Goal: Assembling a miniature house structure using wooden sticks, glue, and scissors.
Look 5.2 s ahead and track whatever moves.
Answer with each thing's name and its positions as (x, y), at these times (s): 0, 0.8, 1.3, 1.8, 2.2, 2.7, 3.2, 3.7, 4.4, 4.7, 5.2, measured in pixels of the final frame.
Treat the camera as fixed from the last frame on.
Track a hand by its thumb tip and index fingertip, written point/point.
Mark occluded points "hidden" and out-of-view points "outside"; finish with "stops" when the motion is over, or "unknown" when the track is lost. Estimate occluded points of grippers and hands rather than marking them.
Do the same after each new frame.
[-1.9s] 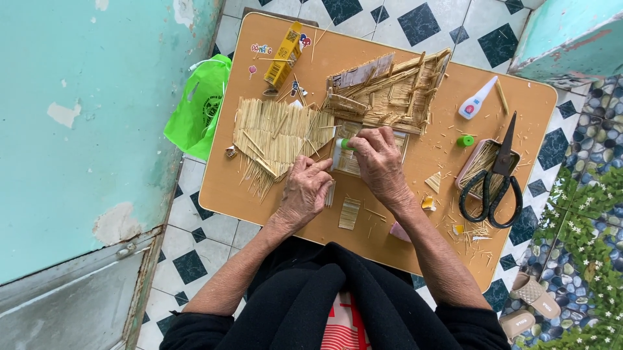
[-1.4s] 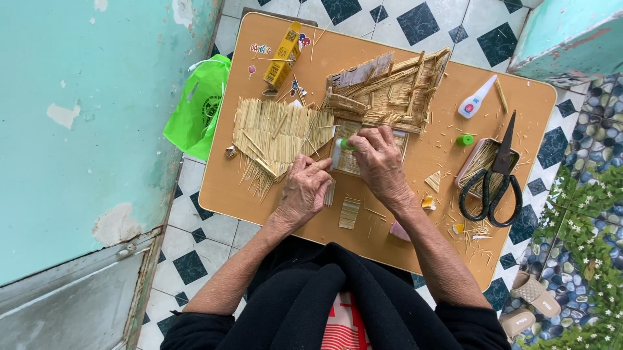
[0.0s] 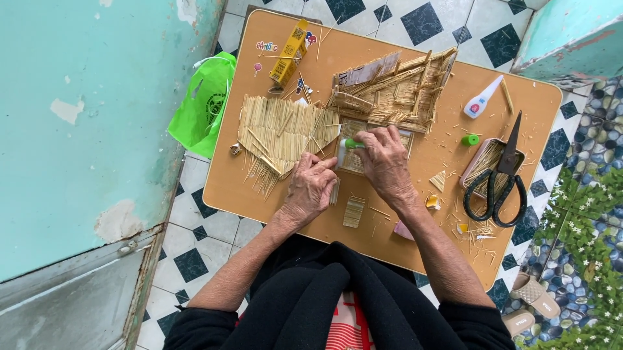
green and white glue stick: (354, 145) (354, 143) (353, 146) (354, 144) (356, 144) (361, 147) (384, 153) (470, 146) (403, 177) (387, 184) (375, 171)
left hand: (335, 181)/(333, 182) (335, 181)/(332, 182) (335, 181)/(332, 182) (335, 180)/(332, 182) (335, 181)/(333, 181) (335, 181)/(332, 182) (335, 177)/(333, 180) (337, 175)/(334, 180) (377, 197)/(382, 202) (385, 205)/(387, 206) (366, 180)/(376, 188)
right hand: (354, 149)/(355, 139) (355, 147)/(355, 138) (353, 151)/(355, 141) (355, 148)/(357, 139) (356, 148)/(359, 140) (362, 152)/(365, 143) (398, 147)/(385, 144) (455, 153)/(458, 140) (393, 194)/(384, 179) (381, 199)/(374, 190) (370, 192)/(382, 177)

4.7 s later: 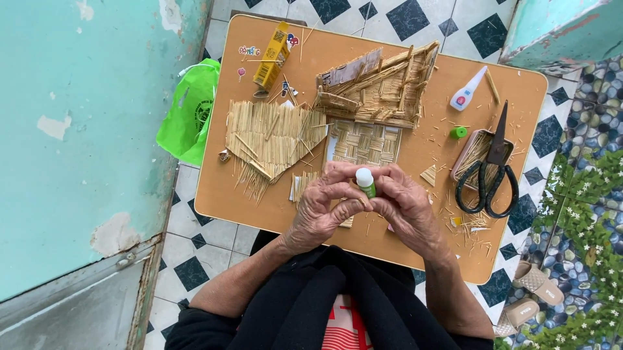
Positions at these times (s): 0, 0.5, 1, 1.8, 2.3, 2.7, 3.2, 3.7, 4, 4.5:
green and white glue stick: (367, 184) (355, 171) (354, 169) (438, 146) (424, 142) stops
short thin wooden stick: hidden hidden hidden (351, 173) (335, 155) (332, 156) (331, 158) (335, 144) (337, 139) (343, 136)
left hand: (369, 205)/(371, 206) (349, 180)/(360, 187) (351, 179)/(360, 187) (348, 167)/(346, 174) (334, 153)/(328, 158) (332, 156)/(326, 160) (334, 159)/(328, 163) (341, 146)/(332, 153) (342, 144)/(334, 149) (341, 140)/(338, 143)
right hand: (366, 198)/(360, 190) (357, 192)/(368, 175) (356, 192)/(362, 179) (427, 145)/(438, 143) (416, 146)/(427, 134) (421, 158)/(432, 153) (334, 157)/(333, 155) (336, 144)/(338, 141) (339, 140)/(339, 140) (347, 134)/(346, 134)

